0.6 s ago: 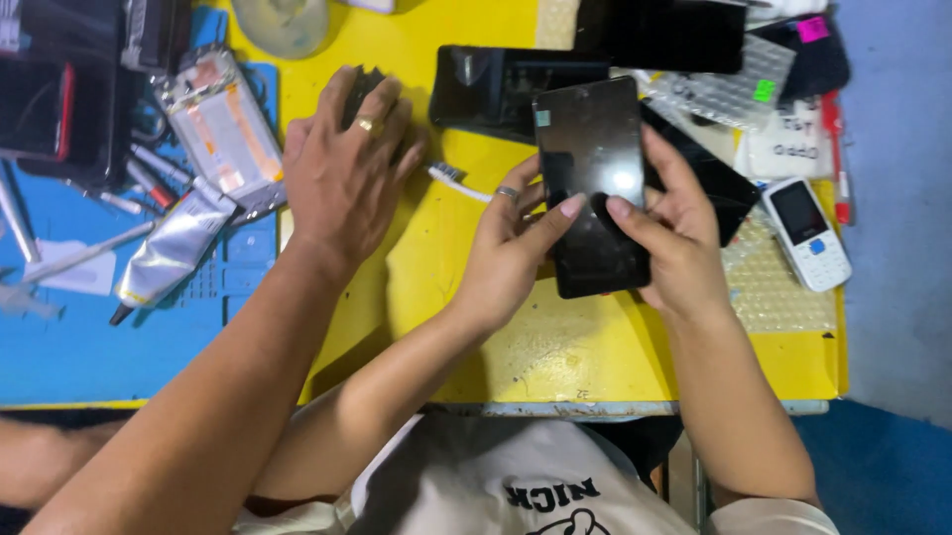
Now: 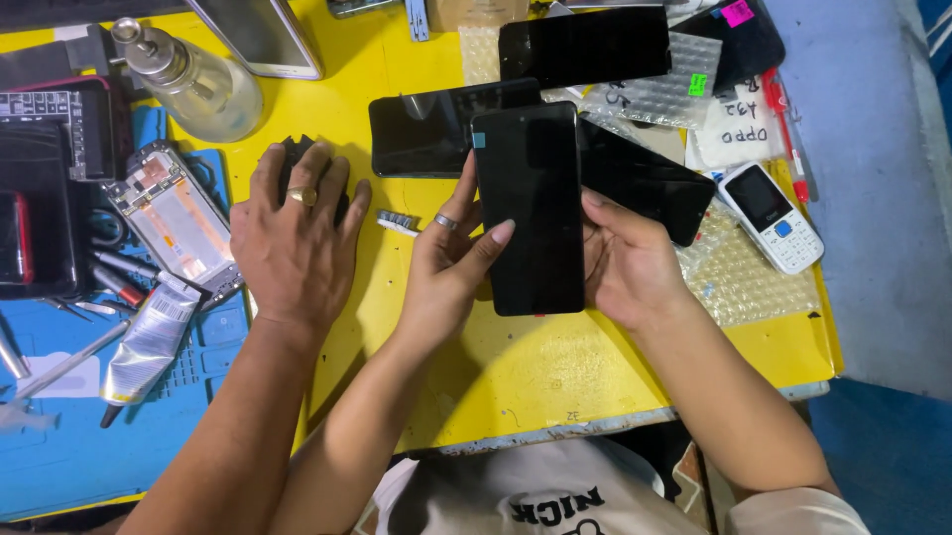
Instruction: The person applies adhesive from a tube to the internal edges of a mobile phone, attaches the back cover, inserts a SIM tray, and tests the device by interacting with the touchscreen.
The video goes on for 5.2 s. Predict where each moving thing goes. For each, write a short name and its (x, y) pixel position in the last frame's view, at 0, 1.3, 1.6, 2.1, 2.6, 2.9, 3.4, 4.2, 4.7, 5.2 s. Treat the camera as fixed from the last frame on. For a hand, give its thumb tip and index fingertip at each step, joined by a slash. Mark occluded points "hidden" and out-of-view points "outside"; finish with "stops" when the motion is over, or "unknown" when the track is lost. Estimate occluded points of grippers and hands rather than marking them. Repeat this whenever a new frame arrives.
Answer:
black smartphone with a teal sticker on its screen: (531, 210) (529, 211) (531, 211) (518, 203) (525, 209) (535, 216) (526, 212) (529, 215) (545, 227) (540, 223)
left hand: (274, 195)/(302, 166) (261, 200)/(281, 160) (263, 193)/(290, 153) (263, 182)/(300, 135) (265, 181)/(299, 133) (267, 181)/(299, 134) (270, 182)/(297, 134) (276, 188)/(296, 142) (295, 184)/(313, 134) (275, 189)/(308, 137)
right hand: (583, 201)/(553, 188) (580, 207)/(552, 180) (576, 213)/(555, 178) (521, 285)/(556, 155) (543, 258)/(558, 158) (550, 241)/(563, 169) (537, 275)/(555, 160) (545, 252)/(555, 164) (553, 230)/(575, 172) (567, 227)/(574, 170)

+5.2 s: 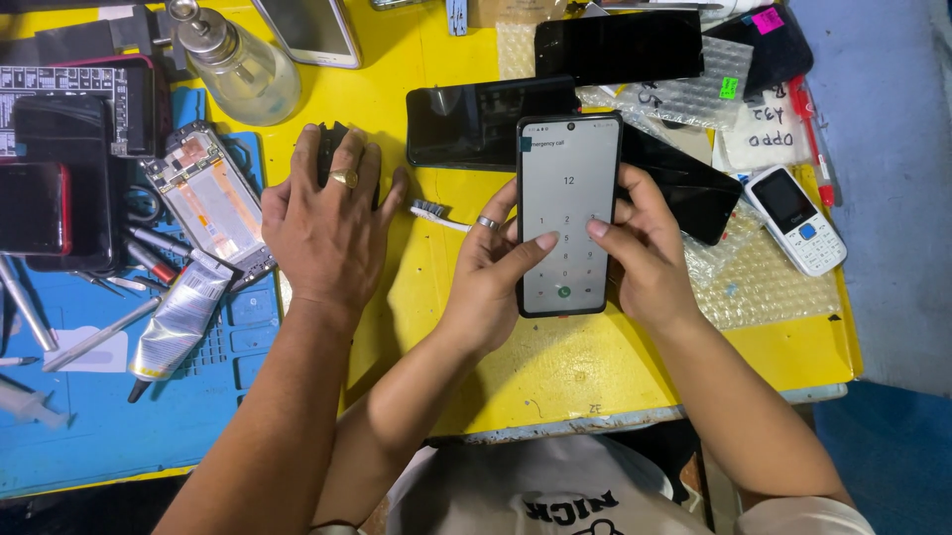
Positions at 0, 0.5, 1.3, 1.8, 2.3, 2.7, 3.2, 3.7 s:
black smartphone with a teal sticker on its screen: (567, 215) (565, 213) (556, 210) (550, 206) (549, 203) (553, 204) (539, 195) (542, 192)
left hand: (314, 170)/(348, 121) (329, 172)/(345, 116) (323, 176)/(336, 121) (306, 173)/(332, 129) (294, 178)/(322, 129) (290, 167)/(326, 130) (516, 220)/(505, 155) (514, 211)/(506, 150)
right hand: (590, 223)/(598, 167) (583, 233)/(594, 160) (586, 243)/(593, 151) (577, 270)/(588, 151) (578, 280)/(589, 146) (576, 282)/(588, 148) (542, 288)/(578, 144) (577, 263)/(581, 150)

